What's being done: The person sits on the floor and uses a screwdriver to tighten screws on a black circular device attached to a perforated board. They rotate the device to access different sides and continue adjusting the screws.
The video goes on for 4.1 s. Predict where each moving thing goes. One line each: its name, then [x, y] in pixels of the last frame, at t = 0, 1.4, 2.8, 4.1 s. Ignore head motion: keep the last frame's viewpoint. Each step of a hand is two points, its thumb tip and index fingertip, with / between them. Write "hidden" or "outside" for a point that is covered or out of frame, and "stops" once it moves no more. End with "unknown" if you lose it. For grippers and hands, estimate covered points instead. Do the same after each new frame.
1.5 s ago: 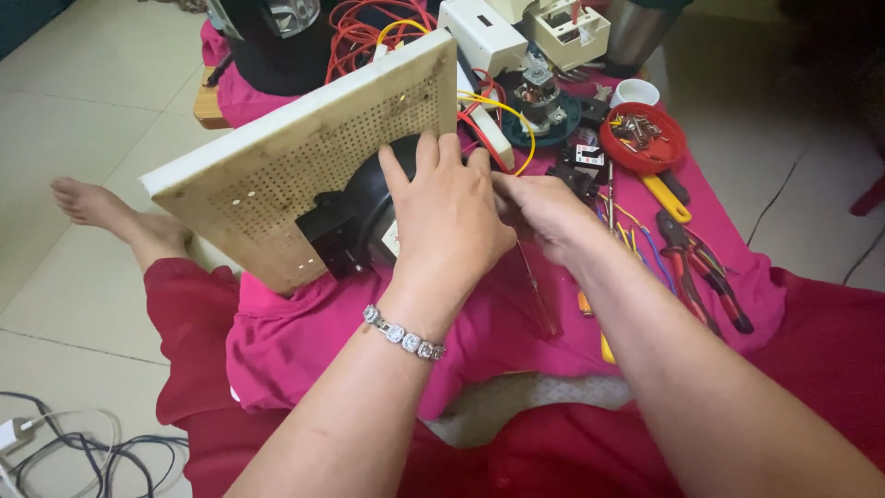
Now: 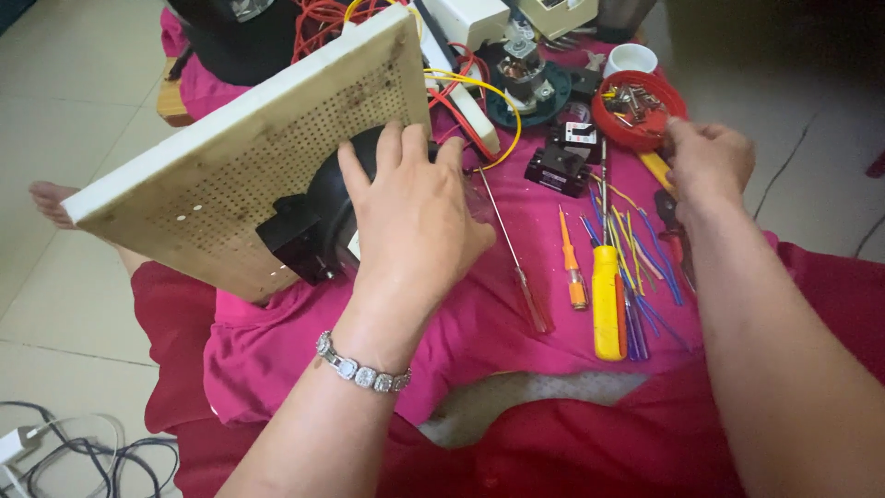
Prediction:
perforated board with black round meter: [290, 166] [284, 179] [309, 176] [342, 162]
left hand: [473, 220]/[446, 145] [447, 222]/[454, 70] [316, 273]/[182, 242] [365, 273]/[230, 262]
right hand: [678, 124]/[683, 128] [424, 191]/[423, 154] [442, 180]/[457, 160] [477, 132]/[480, 141]

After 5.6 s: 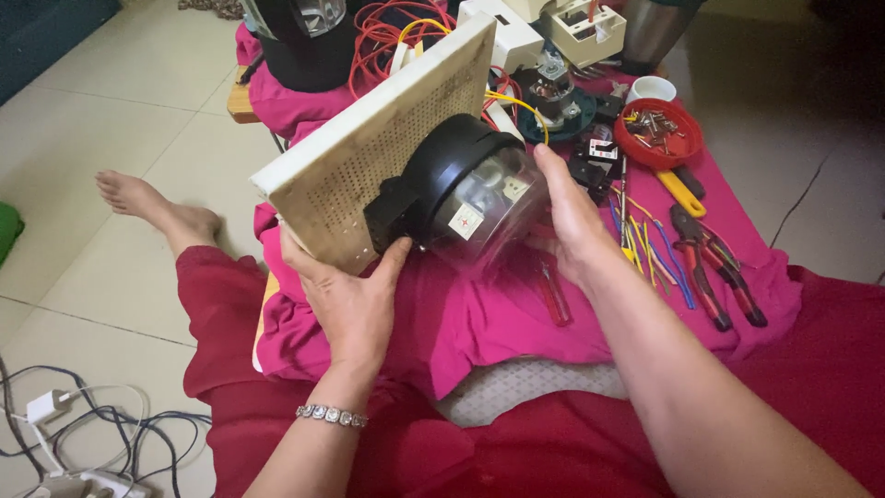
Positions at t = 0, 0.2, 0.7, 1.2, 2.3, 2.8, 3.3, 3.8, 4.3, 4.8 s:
perforated board with black round meter: [408, 152] [411, 155] [409, 153] [411, 153] [406, 149] [412, 146] [416, 134] stops
long red-handled screwdriver: [548, 279] [548, 279] [548, 279] [548, 279] [548, 279] [571, 280] [670, 331] [604, 348] [583, 347] [572, 363]
left hand: [410, 243]/[284, 218] [417, 248]/[286, 219] [419, 252]/[282, 219] [440, 202]/[377, 134] [467, 210]/[476, 164] [468, 204]/[483, 162] [469, 203]/[481, 165] stops
right hand: [533, 138]/[533, 162] [534, 130]/[533, 157] [545, 144]/[541, 164] [548, 161]/[526, 162] [573, 210]/[569, 199] [555, 304]/[574, 285] [676, 336]/[654, 320] [589, 344]/[573, 340] [578, 345]/[559, 342] [573, 349]/[556, 353]

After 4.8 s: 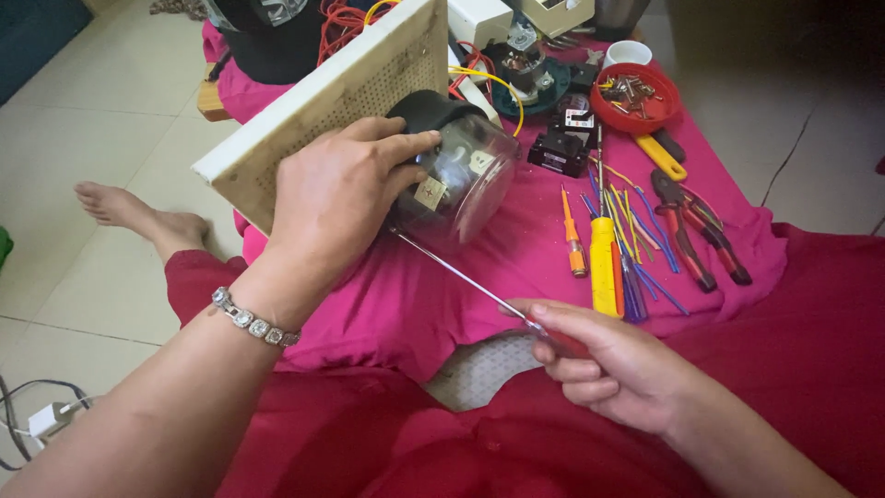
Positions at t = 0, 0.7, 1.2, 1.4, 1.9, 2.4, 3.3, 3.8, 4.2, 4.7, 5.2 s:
long red-handled screwdriver: [517, 314] [511, 315] [508, 312] [508, 319] [501, 328] [495, 328] [512, 321] [513, 326] [498, 333] [477, 337] [482, 322]
right hand: [543, 311]/[527, 317] [531, 321]/[508, 325] [517, 329]/[508, 300] [512, 336]/[496, 308] [508, 347]/[481, 314] [518, 336]/[509, 346] [512, 338]/[511, 287] [516, 339]/[500, 293] [507, 340]/[480, 309] [516, 332]/[486, 324] [496, 346]/[481, 302]

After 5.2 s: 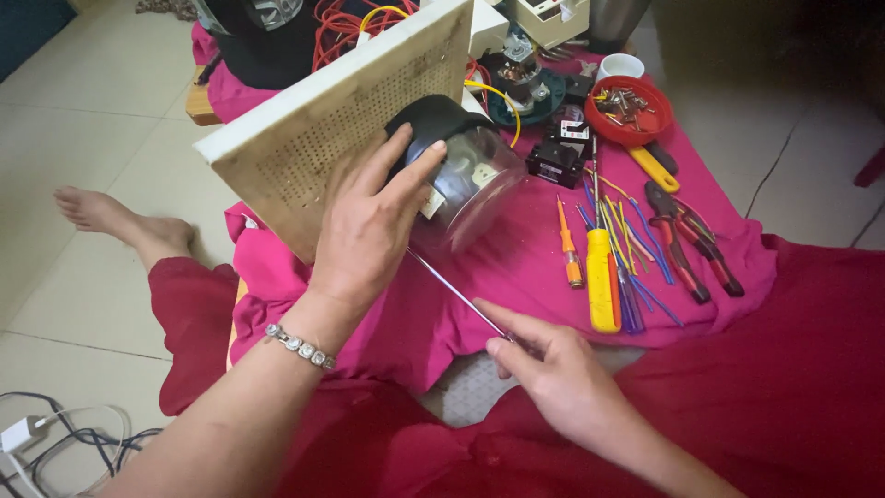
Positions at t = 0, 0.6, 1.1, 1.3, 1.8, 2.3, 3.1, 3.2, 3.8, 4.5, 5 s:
long red-handled screwdriver: [495, 328] [480, 329] [490, 323] [472, 328] [482, 326] [480, 332] [489, 322] [474, 326] stops
left hand: [426, 196]/[439, 148] [426, 190]/[432, 142] [427, 191]/[428, 142] [427, 187]/[429, 138] [426, 186]/[426, 137] stops
right hand: [496, 352]/[480, 309] [496, 339]/[463, 311] [490, 345]/[475, 298] [487, 341]/[453, 303] [477, 348]/[472, 304] [476, 354]/[462, 304] [487, 349]/[478, 299] [488, 337]/[465, 314] [489, 329]/[467, 309] [493, 333]/[466, 311] [485, 333]/[452, 326]

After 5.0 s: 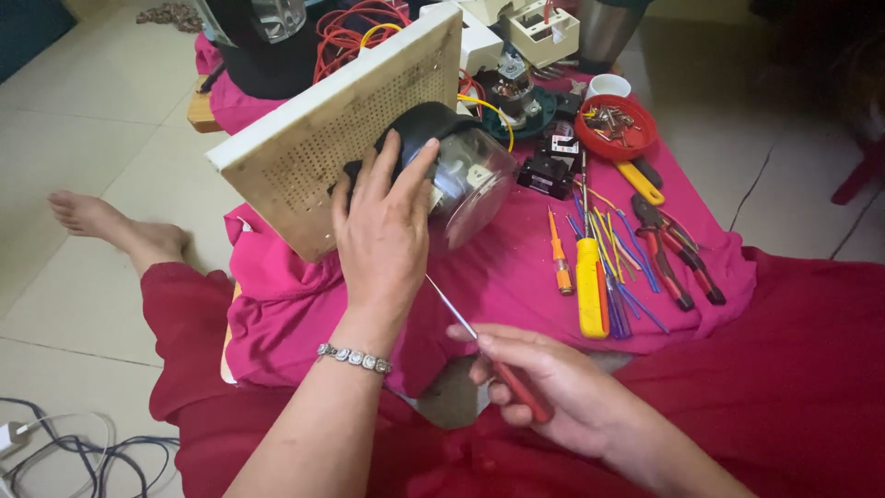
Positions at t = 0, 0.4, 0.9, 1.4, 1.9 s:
long red-handled screwdriver: [474, 336] [485, 323] [497, 320] stops
right hand: [485, 340]/[452, 333] [498, 334]/[474, 314] [493, 340]/[493, 296] [495, 345]/[485, 300] [498, 347]/[485, 306]

